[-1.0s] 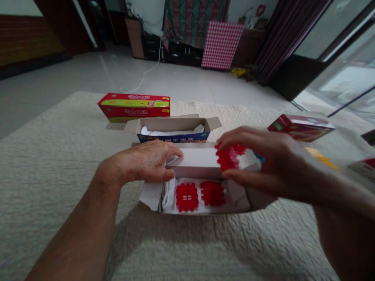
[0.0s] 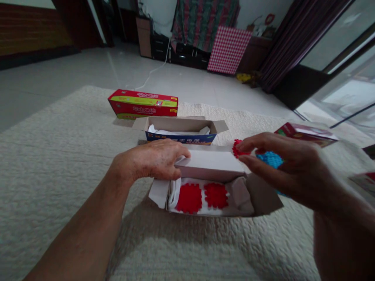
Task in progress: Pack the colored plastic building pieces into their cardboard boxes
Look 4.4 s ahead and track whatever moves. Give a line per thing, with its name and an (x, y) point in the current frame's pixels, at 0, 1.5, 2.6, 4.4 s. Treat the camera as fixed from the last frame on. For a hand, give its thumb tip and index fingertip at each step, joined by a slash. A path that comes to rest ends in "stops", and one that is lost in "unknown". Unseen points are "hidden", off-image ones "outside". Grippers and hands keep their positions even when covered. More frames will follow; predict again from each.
red plastic building piece: (240, 148) (221, 193) (216, 198) (216, 198)
red plastic building piece: hidden (248, 149) (241, 149) (190, 198)
right hand: (242, 159)/(237, 154) (229, 206)/(228, 195) (248, 155)/(240, 146) (251, 142)/(247, 137)

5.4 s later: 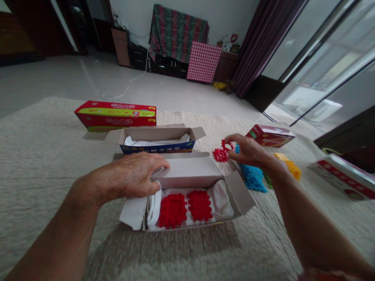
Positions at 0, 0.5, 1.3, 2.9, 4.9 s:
red plastic building piece: (228, 147) (205, 202) (201, 206) stops
red plastic building piece: (220, 155) (220, 155) (220, 155) (225, 157) (173, 211)
right hand: (229, 153)/(223, 145) (218, 212)/(208, 204) (238, 154)/(232, 149) (232, 160)/(220, 151) (230, 148)/(223, 140)

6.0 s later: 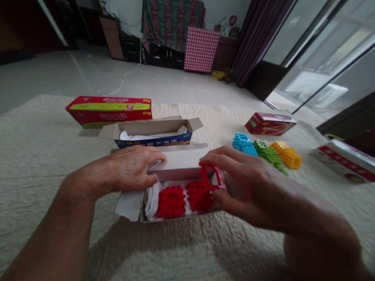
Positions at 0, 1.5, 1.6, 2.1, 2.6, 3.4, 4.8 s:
red plastic building piece: (212, 176) (200, 195) stops
red plastic building piece: hidden (237, 187) (239, 189) (250, 177) (197, 189) (172, 201) (172, 201)
right hand: (220, 185)/(206, 168) (238, 194)/(233, 185) (237, 194)/(233, 188) (254, 181)/(250, 173) (202, 193)/(196, 183) (187, 193)/(182, 182) (237, 183)/(235, 187)

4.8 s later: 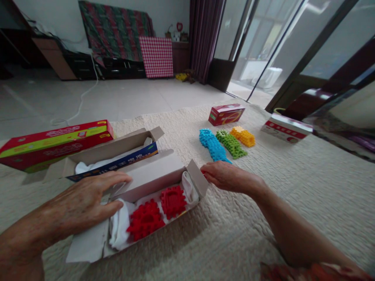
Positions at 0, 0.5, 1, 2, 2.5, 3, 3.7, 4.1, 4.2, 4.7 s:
red cardboard box with white lining: (154, 209) (154, 209) (154, 209) (154, 209) (152, 213) (158, 221) (158, 212) (158, 223) (157, 224) (155, 231)
red plastic building piece: (204, 173) (202, 167) (206, 155) (170, 200) (170, 200) hidden hidden hidden hidden hidden
left hand: (118, 197)/(131, 179) (119, 196)/(131, 179) (120, 200)/(132, 179) (118, 200)/(132, 185) (98, 194)/(110, 173) (116, 213)/(107, 187) (118, 210)/(94, 180) (113, 219)/(114, 199) (108, 228)/(109, 204) (104, 250)/(117, 231)
right hand: (205, 176)/(206, 180) (200, 171)/(198, 167) (205, 159)/(203, 153) (176, 193)/(165, 188) (202, 181)/(200, 166) (197, 189)/(189, 181) (187, 186)/(184, 151) (190, 197)/(186, 181) (189, 197)/(185, 184) (189, 202)/(185, 189)

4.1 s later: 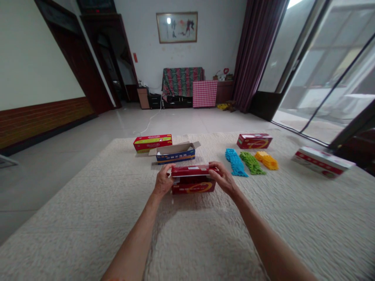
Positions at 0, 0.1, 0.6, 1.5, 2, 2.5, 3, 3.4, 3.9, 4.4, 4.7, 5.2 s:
red cardboard box with white lining: (193, 180) (193, 179) (192, 179) (192, 178) (191, 178) (202, 169) (223, 134) (218, 140) stops
blue cardboard box with white lining: (176, 154) (176, 154) (176, 154) (176, 154) (176, 154) (176, 154) (176, 151) (176, 152) (181, 155) (191, 161) stops
left hand: (174, 174)/(176, 166) (173, 175)/(174, 167) (174, 177)/(178, 175) (175, 180)/(178, 179) (178, 181)/(179, 180) (181, 167)/(183, 166) (178, 157)/(179, 152) (176, 157)/(177, 153) (180, 157)/(183, 158) (191, 166)/(194, 171) (193, 166)/(198, 169) (193, 166)/(198, 167)
right hand: (210, 172)/(209, 167) (209, 171)/(209, 168) (209, 174)/(208, 170) (209, 177)/(206, 175) (203, 184)/(202, 179) (207, 175)/(203, 160) (224, 138)/(222, 128) (221, 142)/(216, 135) (221, 141)/(216, 136) (227, 142)/(222, 137) (239, 153)/(235, 151) (242, 170)/(238, 165)

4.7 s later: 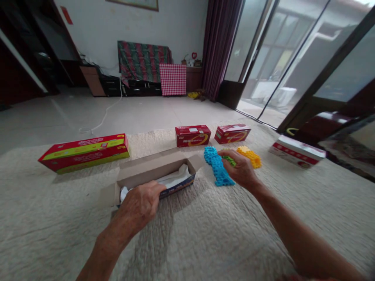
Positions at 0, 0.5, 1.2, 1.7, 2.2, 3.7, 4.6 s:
blue cardboard box with white lining: (157, 181) (158, 181) (166, 180) (168, 182) (168, 183) (170, 181) (173, 181)
left hand: (157, 192)/(167, 193) (158, 192)/(167, 189) (165, 192)/(174, 188) (173, 192)/(175, 182) (131, 184)/(133, 175) (129, 186)/(131, 177) (133, 187)/(133, 177)
right hand: (224, 158)/(218, 154) (229, 179)/(222, 173) (229, 182)/(224, 173) (221, 180)/(217, 173) (203, 186)/(202, 171) (200, 187)/(201, 170) (205, 189)/(203, 171)

